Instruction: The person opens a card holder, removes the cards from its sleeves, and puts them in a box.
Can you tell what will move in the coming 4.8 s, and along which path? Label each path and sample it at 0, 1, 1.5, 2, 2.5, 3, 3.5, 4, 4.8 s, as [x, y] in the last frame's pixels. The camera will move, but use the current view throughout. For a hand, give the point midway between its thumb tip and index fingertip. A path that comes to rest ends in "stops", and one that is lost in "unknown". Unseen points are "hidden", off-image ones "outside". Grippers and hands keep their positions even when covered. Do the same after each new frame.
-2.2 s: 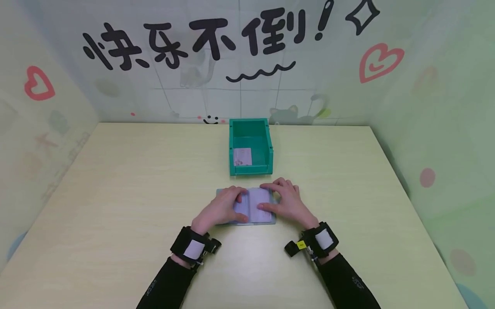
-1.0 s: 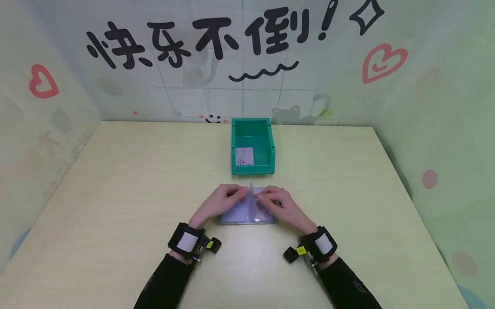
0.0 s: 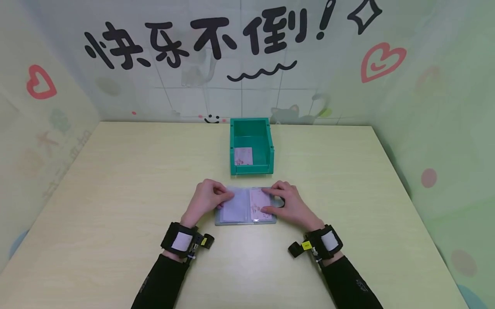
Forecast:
pink floral card: [261, 205] [260, 204] [258, 204] [258, 204] [256, 204] [253, 205] [244, 204] [237, 189] [244, 155]
left hand: [229, 194] [246, 194] [245, 194] [245, 193] [246, 194] [244, 193] [236, 192] [231, 177] [238, 145]

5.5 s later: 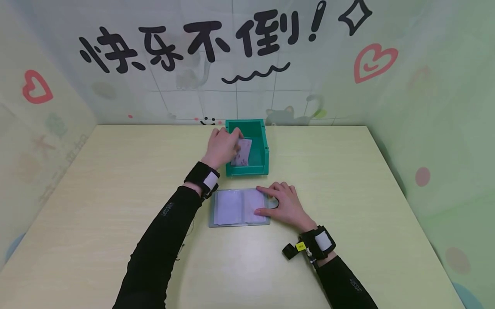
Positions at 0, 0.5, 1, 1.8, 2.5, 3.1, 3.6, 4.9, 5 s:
left hand: [238, 143] [235, 143] [245, 150] [241, 153] [244, 186] [244, 200] [243, 199] [238, 188] [236, 188]
right hand: [253, 198] [253, 199] [253, 199] [253, 199] [253, 197] [253, 197] [254, 192] [242, 202] [242, 203]

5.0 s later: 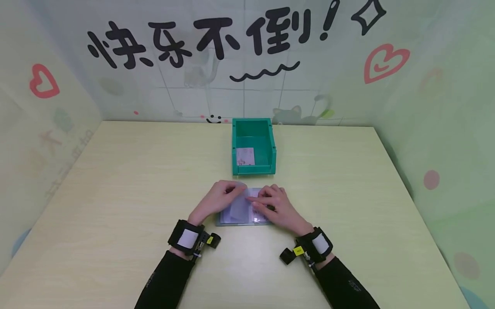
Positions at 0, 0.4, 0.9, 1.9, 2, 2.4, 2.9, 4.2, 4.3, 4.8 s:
pink floral card: [261, 212] [261, 212] [261, 212] [260, 205] [260, 205] [260, 205] [258, 205] [245, 204] [243, 204] [238, 202]
left hand: [243, 188] [235, 189] [232, 189] [247, 193] [248, 193] [248, 193] [246, 192] [236, 190] [234, 190] [230, 187]
right hand: [248, 202] [252, 199] [262, 196] stops

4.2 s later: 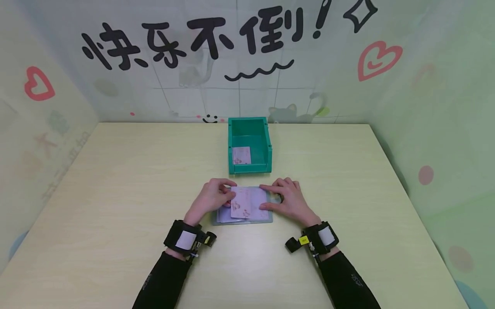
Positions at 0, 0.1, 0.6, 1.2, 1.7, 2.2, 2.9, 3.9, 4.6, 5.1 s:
pink floral card: [241, 203] [240, 202] [234, 200] [243, 185] [248, 158] [245, 146] [246, 152] [245, 156] [241, 156] [241, 156]
left hand: [233, 189] [231, 189] [227, 186] [236, 172] [242, 147] [242, 133] [242, 140] [241, 150] [241, 181] [240, 192]

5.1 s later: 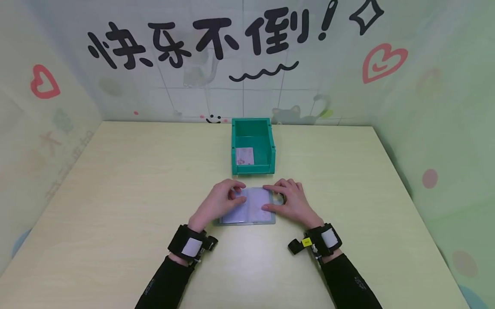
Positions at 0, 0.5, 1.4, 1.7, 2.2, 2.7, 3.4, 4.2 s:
left hand: [243, 192] [249, 200] [248, 198] [247, 197] [244, 190] [243, 188] [230, 196] [233, 193]
right hand: [260, 195] [259, 195] [260, 192] [263, 190] [257, 197] [248, 204] [257, 198] [258, 198]

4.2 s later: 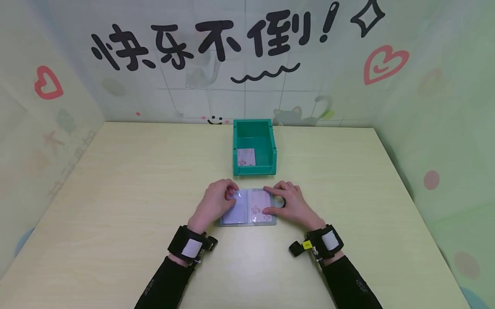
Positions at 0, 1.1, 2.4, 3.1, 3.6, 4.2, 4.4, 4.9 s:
pink floral card: [261, 206] [260, 206] [252, 205] [244, 205] [239, 199] [247, 162] [248, 151] [250, 146]
left hand: [234, 194] [247, 194] [243, 194] [237, 193] [233, 186] [242, 149] [245, 140] [249, 135]

